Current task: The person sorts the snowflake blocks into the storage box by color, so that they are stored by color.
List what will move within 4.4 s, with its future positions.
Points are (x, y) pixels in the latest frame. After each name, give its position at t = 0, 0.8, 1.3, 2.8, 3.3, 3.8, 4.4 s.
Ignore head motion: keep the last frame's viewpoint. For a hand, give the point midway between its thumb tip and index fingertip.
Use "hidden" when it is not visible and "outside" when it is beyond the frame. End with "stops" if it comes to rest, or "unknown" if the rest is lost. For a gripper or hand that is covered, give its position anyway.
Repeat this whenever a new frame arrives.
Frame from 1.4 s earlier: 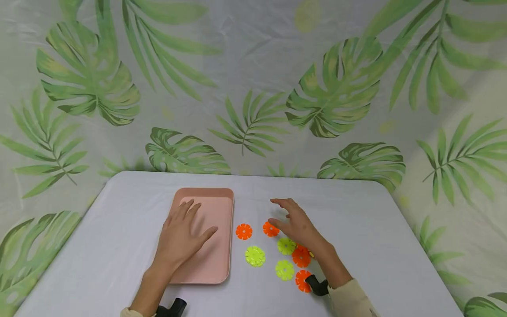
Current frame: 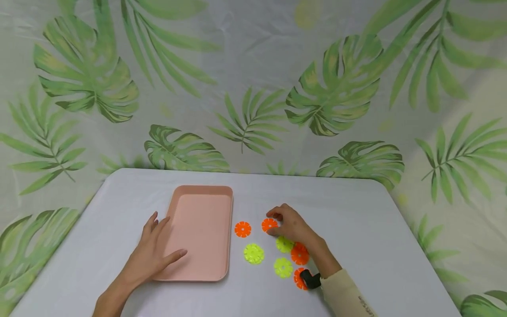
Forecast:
orange snowflake block: (269, 225) (272, 225) (268, 220) (232, 205) (217, 203) (207, 206) (200, 206)
left hand: (182, 232) (174, 249) (173, 254) (174, 247) stops
right hand: (270, 224) (273, 225) (268, 219) (236, 203) (221, 201) (211, 204) (204, 204)

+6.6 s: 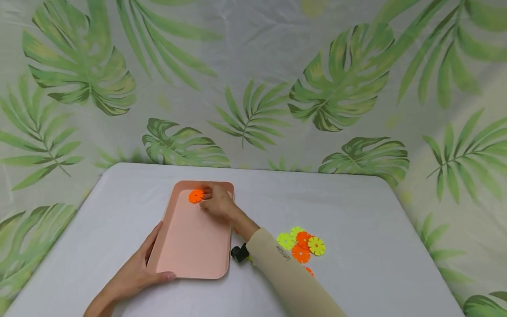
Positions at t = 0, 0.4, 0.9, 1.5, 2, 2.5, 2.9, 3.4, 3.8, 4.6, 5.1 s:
right hand: (205, 194) (205, 193) (205, 193) (203, 193) (218, 189) (235, 192) (241, 199) (244, 209) (246, 217) (245, 225) (246, 230)

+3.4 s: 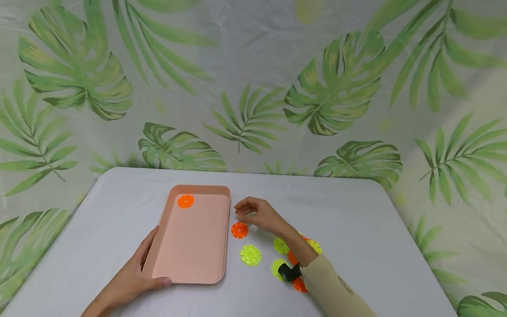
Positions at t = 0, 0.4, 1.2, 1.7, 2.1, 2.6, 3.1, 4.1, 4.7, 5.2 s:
orange snowflake block: (239, 230) (239, 230) (239, 232) (239, 234) (238, 228) (237, 209) (227, 205) (209, 203) (204, 202) (202, 202)
right hand: (240, 212) (242, 221) (242, 228) (242, 233) (241, 225) (239, 205) (231, 200) (215, 196) (211, 199) (210, 200)

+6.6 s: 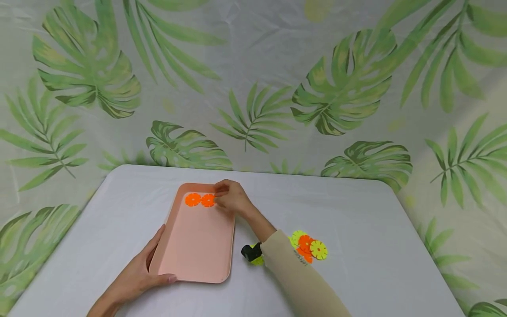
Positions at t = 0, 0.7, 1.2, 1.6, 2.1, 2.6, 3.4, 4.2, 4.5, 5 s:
orange snowflake block: (306, 242) (306, 242) (306, 242) (306, 242) (306, 242) (306, 242) (307, 242) (306, 242) (306, 236) (299, 226)
right hand: (218, 193) (239, 188) (262, 188) (276, 191) (288, 205) (299, 219) (307, 240) (307, 242) (307, 232) (302, 222)

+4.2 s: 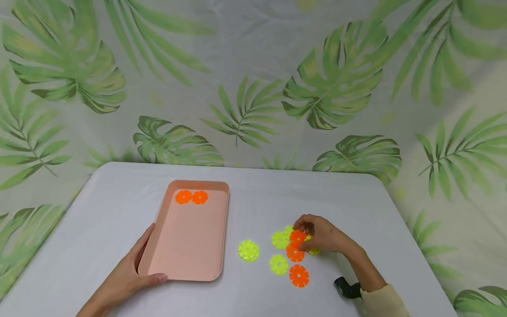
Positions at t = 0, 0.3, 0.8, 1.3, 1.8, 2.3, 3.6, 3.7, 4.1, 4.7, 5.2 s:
orange snowflake block: (298, 238) (298, 231) (291, 222) (279, 213) (262, 205) (248, 202) (220, 199) (220, 199) stops
right hand: (299, 237) (300, 227) (294, 218) (283, 209) (267, 201) (252, 198) (228, 194) (227, 195) (225, 195) (224, 191) (223, 190)

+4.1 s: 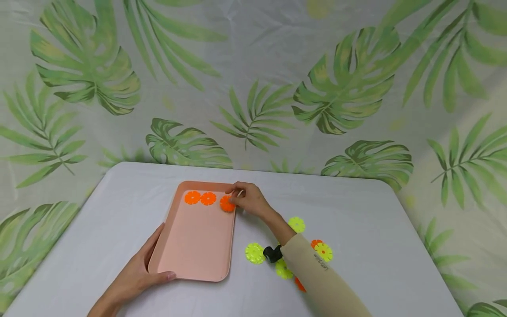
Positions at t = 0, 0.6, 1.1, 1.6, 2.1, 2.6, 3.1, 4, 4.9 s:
right hand: (233, 197) (232, 192) (232, 192) (243, 192) (260, 196) (275, 207) (289, 222) (306, 245) (303, 253)

